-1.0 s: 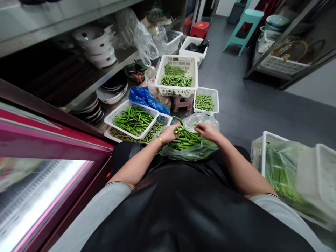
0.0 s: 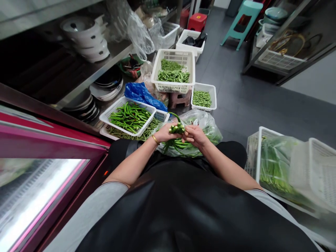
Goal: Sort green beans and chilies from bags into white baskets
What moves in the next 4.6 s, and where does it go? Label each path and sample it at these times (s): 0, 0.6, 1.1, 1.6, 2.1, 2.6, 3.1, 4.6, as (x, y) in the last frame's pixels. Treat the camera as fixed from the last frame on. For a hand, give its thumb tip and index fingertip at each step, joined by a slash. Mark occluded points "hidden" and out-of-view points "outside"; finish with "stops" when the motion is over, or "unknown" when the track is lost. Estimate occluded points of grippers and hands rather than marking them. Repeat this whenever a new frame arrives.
bunch of green chilies: (175, 131) (160, 124) (172, 128) (173, 131) (168, 127) (176, 129) (169, 128) (109, 102)
left hand: (183, 137)/(181, 131) (169, 124)/(169, 121) (181, 128)/(180, 123) (181, 136)/(180, 126) (180, 130)/(178, 125) (185, 131)/(184, 128) (177, 131)/(180, 123) (106, 94)/(105, 93)
right hand: (187, 127)/(188, 134) (196, 136)/(196, 133) (187, 124)/(190, 124) (188, 126)/(189, 126) (194, 126)/(194, 128) (187, 118)/(187, 121) (189, 135)/(187, 135) (186, 129)/(189, 130)

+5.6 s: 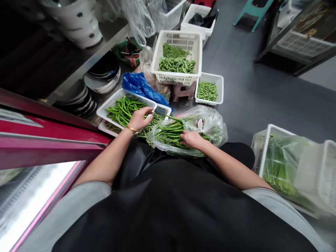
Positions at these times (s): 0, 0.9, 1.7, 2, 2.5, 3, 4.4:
bunch of green chilies: hidden (158, 123) (153, 120) (172, 123) (155, 124) (156, 129) (177, 131)
left hand: (151, 118)/(154, 110) (168, 112)/(167, 120) (165, 117)/(164, 115) (181, 131)/(180, 123) (166, 119)/(161, 122) (166, 126)/(165, 125) (189, 137)/(184, 135)
right hand: (182, 143)/(183, 140) (194, 139)/(192, 139) (175, 144)/(177, 141) (187, 122)/(188, 122) (192, 134)/(193, 133) (187, 140)/(187, 138) (207, 142)/(203, 140)

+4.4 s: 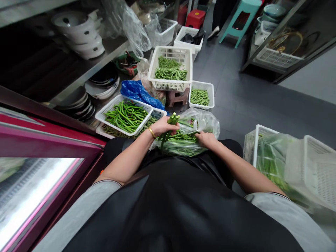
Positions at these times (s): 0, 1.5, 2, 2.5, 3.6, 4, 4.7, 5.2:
bunch of green chilies: (170, 125) (177, 131) (178, 126) (177, 133) (170, 134) (175, 144) (178, 128) (178, 128)
left hand: (181, 130)/(177, 130) (182, 135)/(179, 135) (184, 132)/(181, 129) (178, 138)/(180, 134) (173, 138)/(174, 136) (174, 150)/(178, 151) (184, 133)/(184, 131) (183, 133)/(182, 127)
right hand: (200, 139)/(197, 138) (184, 134)/(187, 139) (187, 131)/(186, 132) (190, 139)/(189, 137) (199, 124)/(200, 123) (197, 127)/(197, 125) (196, 124)/(199, 126) (197, 121)/(194, 130)

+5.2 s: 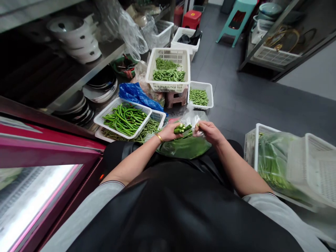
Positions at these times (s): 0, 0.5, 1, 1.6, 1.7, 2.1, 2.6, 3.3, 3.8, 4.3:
clear plastic bag of green chilies: (185, 140) (185, 136) (182, 136) (179, 133) (179, 133) (187, 135) (185, 134) (186, 128) (189, 113) (195, 126)
bunch of green chilies: (177, 130) (144, 108) (106, 95) hidden hidden hidden hidden hidden hidden hidden
left hand: (182, 135)/(182, 129) (147, 102)/(147, 98) (115, 98)/(112, 93) (147, 121)/(150, 115) (159, 124)/(163, 117) (187, 123)/(188, 124) (187, 124)/(185, 118) (173, 90)/(172, 100) (186, 56)/(187, 65) (186, 118)/(188, 108)
right hand: (196, 123)/(194, 132) (213, 123)/(215, 126) (196, 134)/(196, 136) (189, 133)/(185, 130) (186, 136)/(184, 135) (195, 139)/(193, 139) (207, 124)/(206, 115) (217, 133)/(219, 119) (220, 120)/(217, 122) (233, 140)/(231, 141)

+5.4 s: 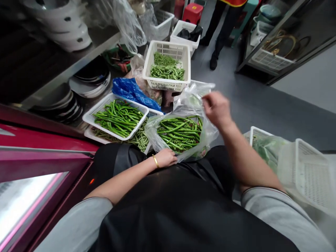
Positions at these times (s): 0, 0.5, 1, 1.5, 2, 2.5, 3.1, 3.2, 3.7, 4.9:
clear plastic bag of green chilies: (181, 127) (181, 132) (184, 137) stops
bunch of green chilies: hidden hidden (185, 123) (160, 136) (161, 139) (179, 122) (175, 125) (175, 124) (154, 126) (173, 126)
left hand: (177, 163)/(174, 162) (172, 154)/(172, 156) (187, 130)/(189, 128) (169, 135)/(167, 134) (168, 141)/(170, 141) (189, 126)/(190, 121) (178, 130)/(182, 127) (181, 129)/(185, 126) (167, 124)/(165, 124) (184, 129)/(180, 123)
right hand: (201, 105)/(199, 103) (192, 146)/(193, 145) (183, 125)/(180, 123) (183, 143)/(184, 139) (185, 132)/(184, 131) (187, 116)/(188, 117) (187, 126)/(189, 127) (186, 121)/(188, 124) (170, 129)/(171, 128) (181, 116)/(180, 117)

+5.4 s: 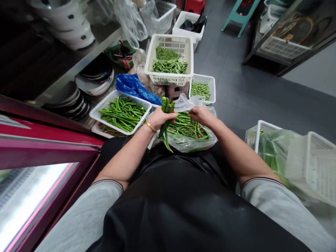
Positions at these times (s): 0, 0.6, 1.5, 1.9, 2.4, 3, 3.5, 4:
bunch of green chilies: (166, 118) (167, 122) (177, 122) (168, 115) (174, 115) (157, 121) (172, 127) (136, 103)
left hand: (181, 118)/(176, 116) (179, 126)/(177, 121) (178, 129)/(180, 122) (176, 119)/(175, 111) (177, 120)/(178, 117) (168, 128)/(169, 125) (173, 136)/(176, 132) (150, 109)/(153, 99)
right hand: (188, 116)/(189, 118) (181, 118)/(182, 121) (184, 126)/(188, 130) (187, 126)/(189, 125) (190, 112)/(191, 116) (175, 135)/(181, 135) (177, 134)/(184, 138) (176, 123)/(177, 123)

